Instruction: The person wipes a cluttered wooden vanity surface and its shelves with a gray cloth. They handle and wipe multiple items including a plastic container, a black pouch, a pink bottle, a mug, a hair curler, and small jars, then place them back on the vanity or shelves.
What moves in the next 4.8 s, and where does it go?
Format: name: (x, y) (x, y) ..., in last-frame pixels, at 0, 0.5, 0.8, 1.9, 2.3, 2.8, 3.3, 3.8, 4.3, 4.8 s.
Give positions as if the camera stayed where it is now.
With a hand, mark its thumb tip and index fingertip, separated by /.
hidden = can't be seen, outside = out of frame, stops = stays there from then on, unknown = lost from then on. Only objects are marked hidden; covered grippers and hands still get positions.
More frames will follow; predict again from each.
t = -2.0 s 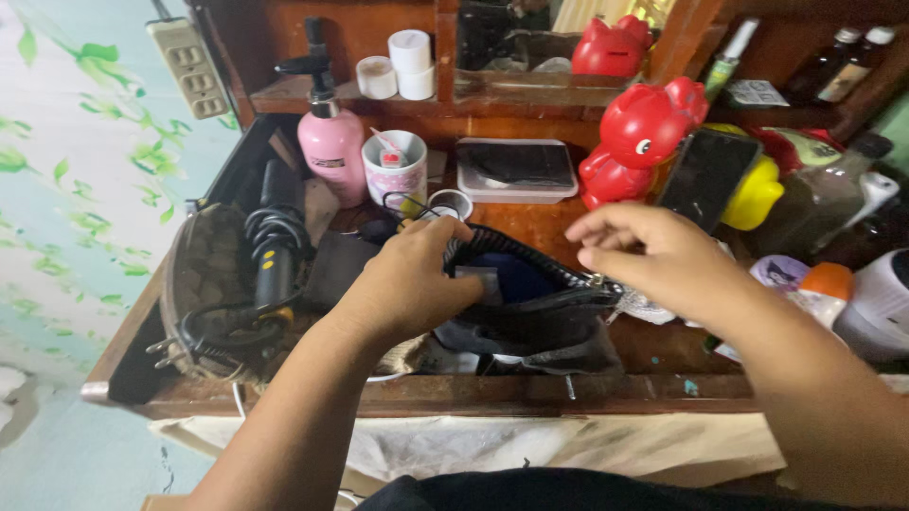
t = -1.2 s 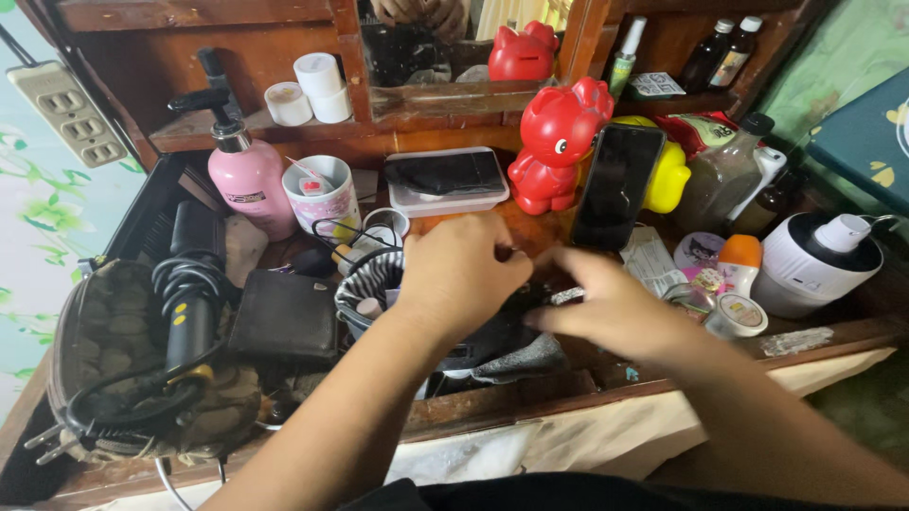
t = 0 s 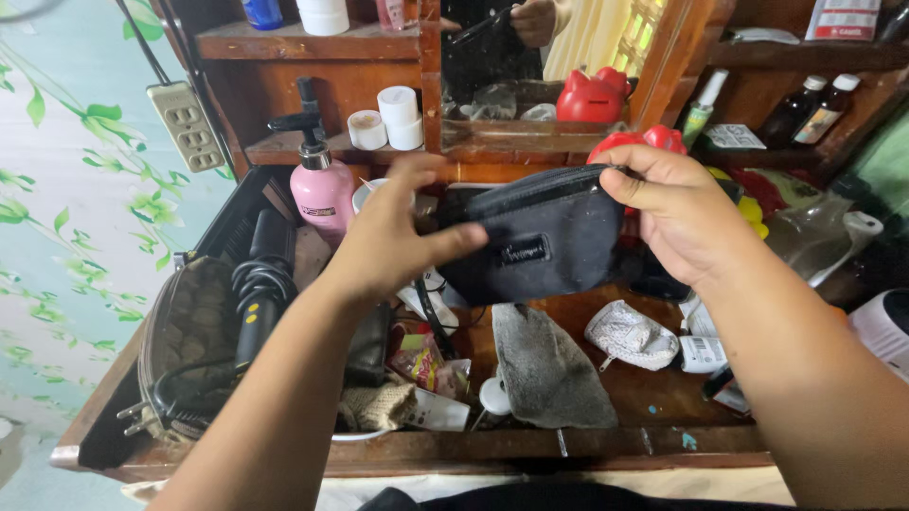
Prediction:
black zippered pouch: (528, 238) (403, 215) (368, 207) (272, 203) (264, 152) (282, 146) (359, 153) (230, 226) (203, 174) hidden
gray cloth: (547, 369) (544, 369) (502, 244) (345, 244) (292, 269) (270, 227) (436, 269) (339, 263) (288, 165) (557, 344)
left hand: (476, 231)/(441, 175) (381, 191)/(367, 208) (354, 189)/(350, 201) (344, 208)/(355, 186) (287, 170)/(306, 159) (298, 182)/(311, 154) (380, 167)/(359, 167) (327, 175)/(376, 175) (296, 138)/(348, 131) (560, 85)/(585, 97)
right hand: (605, 174)/(593, 165) (517, 335)/(523, 278) (544, 169)/(539, 145) (397, 163)/(397, 135) (356, 306)/(312, 261) (362, 272)/(325, 230) (444, 179)/(471, 114) (341, 198)/(321, 146) (366, 209)/(347, 147) (563, 273)/(545, 294)

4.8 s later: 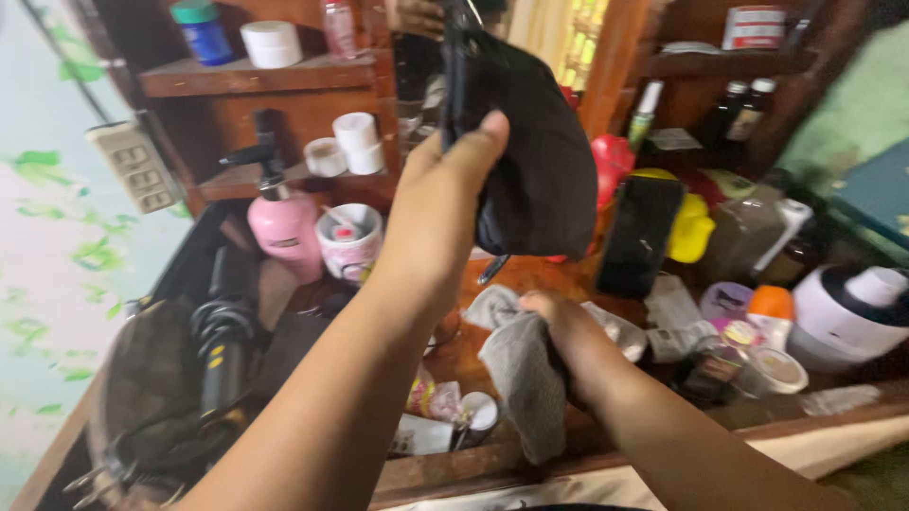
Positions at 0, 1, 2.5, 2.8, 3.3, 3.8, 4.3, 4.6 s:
black zippered pouch: (523, 156) (682, 280) (639, 267) stops
gray cloth: (523, 369) (591, 412) (358, 217) (435, 288) (491, 378) (545, 375) (657, 429) (692, 439)
black leather wallet: (301, 348) (301, 348) (361, 289) (335, 257) (399, 253) (495, 227) (683, 285) (697, 294)
left hand: (498, 124)/(524, 132) (644, 259)/(622, 222) (335, 231)/(357, 216) (249, 224)/(284, 202) (337, 214)/(364, 212) (465, 232)/(472, 252) (662, 270)/(641, 273) (666, 274)/(661, 248)
right hand: (526, 295)/(510, 317) (562, 328)/(539, 339) (353, 241)/(346, 179) (424, 227)/(421, 216) (426, 268)/(397, 279) (537, 256)/(531, 311) (603, 319)/(582, 396) (633, 338)/(607, 385)

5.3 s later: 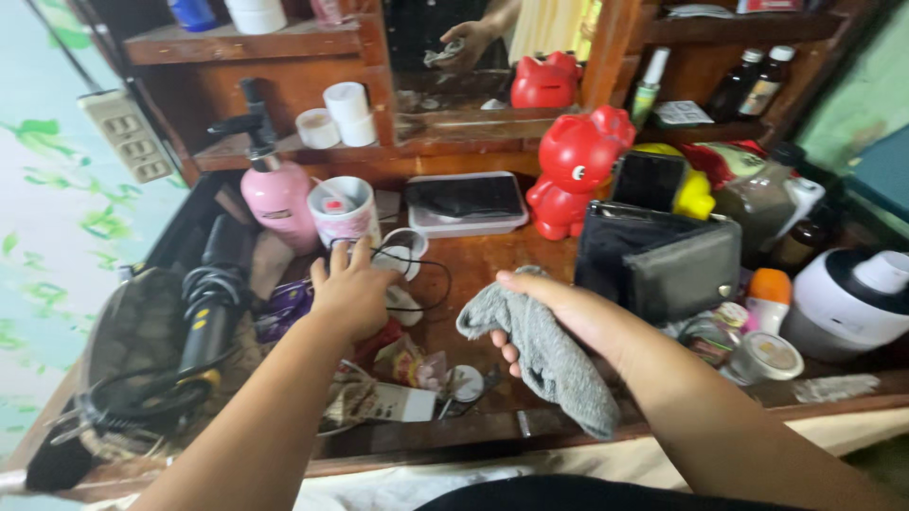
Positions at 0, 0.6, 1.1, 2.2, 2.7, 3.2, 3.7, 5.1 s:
gray cloth: (543, 348) (498, 271) (444, 225) (454, 282) (571, 345) (626, 337) (560, 333) (555, 312)
white tube with yellow cap: (398, 302) (335, 252) (336, 280) (435, 207) (507, 219) (585, 239) (575, 230) (575, 230)
white and pink mug: (344, 213) (344, 213) (344, 213) (344, 213) (344, 213) (344, 213) (358, 213) (454, 216)
left hand: (377, 303)/(400, 275) (389, 269)/(325, 233) (354, 221)/(356, 231) (404, 211)/(445, 224) (496, 175)/(498, 179) (594, 215)/(597, 201) (381, 203)/(348, 189) (448, 261)/(425, 239)
right hand: (504, 279)/(491, 326) (516, 184)/(480, 207) (452, 140)/(434, 135) (432, 234)/(420, 242) (546, 271)/(545, 306) (613, 265)/(595, 286) (542, 271)/(541, 301) (562, 260)/(551, 269)

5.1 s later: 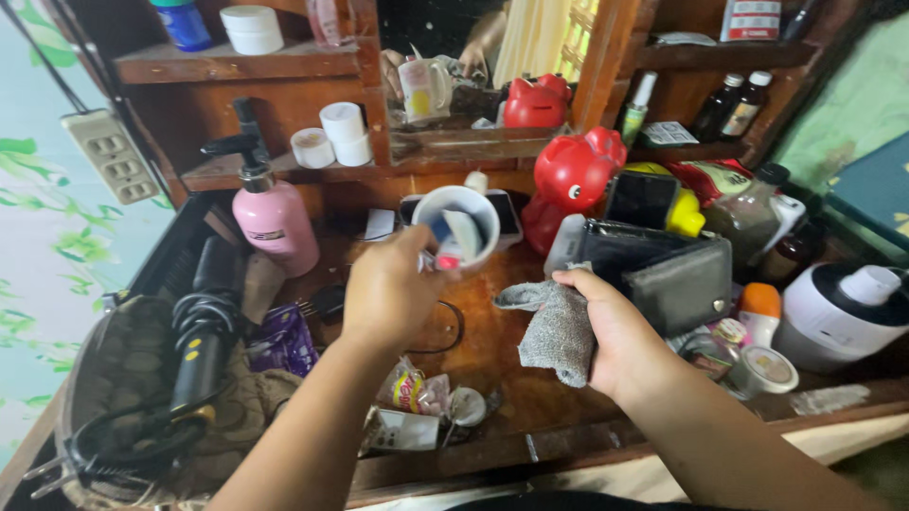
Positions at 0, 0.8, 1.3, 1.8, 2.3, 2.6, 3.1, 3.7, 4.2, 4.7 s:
gray cloth: (557, 326) (596, 360) (537, 391) (511, 360) (492, 332) (490, 331) (440, 295) (417, 304) (409, 303) (421, 230)
white and pink mug: (454, 231) (519, 279) (525, 270) stops
round mirror with pink back: (407, 267) (407, 267) (407, 267) (407, 267) (407, 267) (407, 267) hidden hidden hidden (380, 198)
round mirror with white back: (401, 289) (401, 289) (400, 289) (398, 288) (379, 246) (397, 255) (368, 265) (370, 277) (376, 267) (383, 254)
left hand: (453, 275)/(430, 254) (535, 299)/(511, 285) (414, 265)/(393, 254) (395, 300)/(389, 272) (374, 232)/(370, 225) (385, 252)/(387, 247) (352, 222)/(352, 226) (382, 239)/(359, 252) (387, 260)/(379, 262) (370, 192)/(373, 212)
right hand: (563, 275)/(553, 284) (601, 302)/(589, 319) (510, 318)/(504, 341) (486, 300)/(482, 317) (472, 277)/(473, 287) (468, 277)/(471, 290) (424, 246)/(419, 259) (403, 260)/(395, 267) (402, 258)/(401, 265) (409, 188)/(419, 176)

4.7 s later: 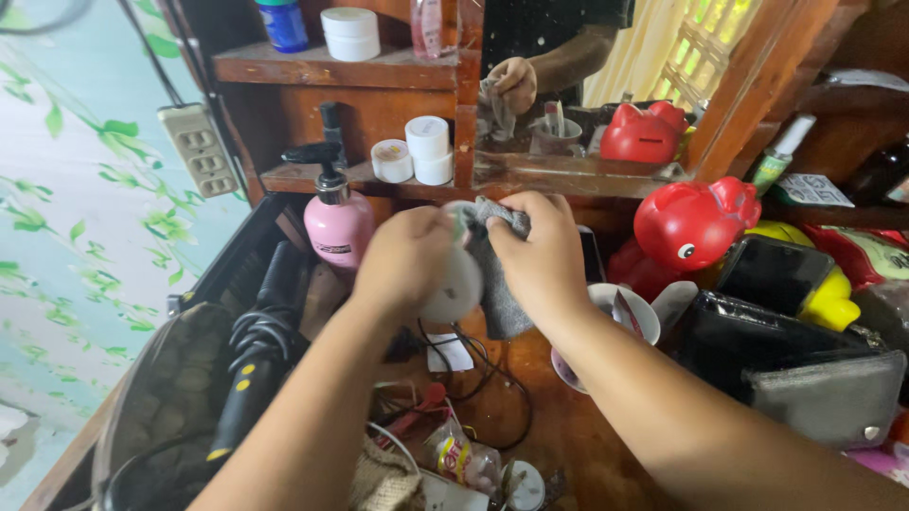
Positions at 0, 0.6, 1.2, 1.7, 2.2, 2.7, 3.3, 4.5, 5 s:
gray cloth: (500, 270) (526, 326) (477, 317) (456, 367) (484, 348) (490, 335) (486, 331) (526, 295) (493, 264)
round mirror with pink back: (457, 223) (430, 237) (411, 277) (363, 287) (297, 254) (360, 284) (288, 328) (375, 273) (450, 276)
round mirror with white back: (452, 284) (423, 323) (416, 401) (373, 364) (422, 333) (432, 329) (423, 320) (474, 273) (460, 268)
left hand: (449, 219)/(448, 239) (400, 229)/(429, 246) (397, 266)/(418, 292) (309, 282)/(347, 296) (270, 258)/(312, 272) (339, 279)/(362, 275) (315, 283)/(321, 289) (368, 251)/(391, 255) (427, 245)/(460, 243)
right hand: (493, 220)/(507, 207) (482, 287)/(451, 267) (445, 289)/(447, 264) (468, 282)/(443, 285) (459, 294)/(455, 285) (464, 303)/(465, 284) (457, 290)/(458, 280) (509, 266)/(503, 231) (511, 284)/(487, 245)

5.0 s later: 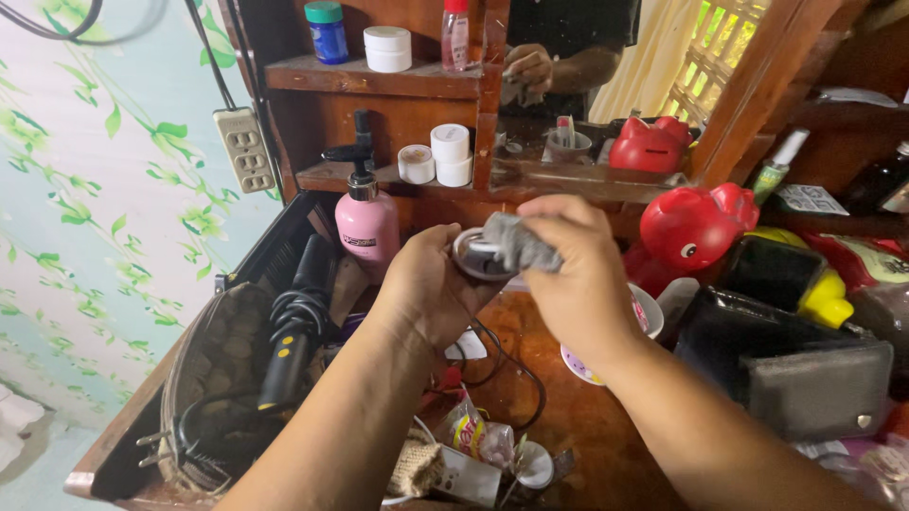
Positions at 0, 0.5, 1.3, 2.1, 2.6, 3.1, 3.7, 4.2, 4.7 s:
gray cloth: (520, 244) (603, 229) (555, 258) (529, 273) (599, 255) (599, 300) (485, 288) (452, 264) (426, 300)
round mirror with pink back: (480, 255) (487, 253) hidden (558, 254) stops
round mirror with white back: (490, 247) (483, 245) hidden (540, 249) stops
small white card: hidden hidden (475, 246) (470, 246) (469, 219) (602, 436) (591, 448) stops
left hand: (458, 230)/(488, 229) (476, 243)/(491, 241) (482, 250)/(471, 230) (476, 262)/(462, 246) (484, 245)/(471, 231) (566, 410)/(557, 380) (354, 227)/(350, 236) (377, 198)/(340, 189) (356, 219)/(324, 208)
right hand: (536, 264)/(515, 226) (600, 226)/(596, 198) (548, 258)/(541, 232) (521, 274)/(513, 255) (596, 249)/(593, 227) (599, 282)/(596, 260) (481, 268)/(474, 262) (445, 265)/(452, 250) (442, 295)/(417, 287)

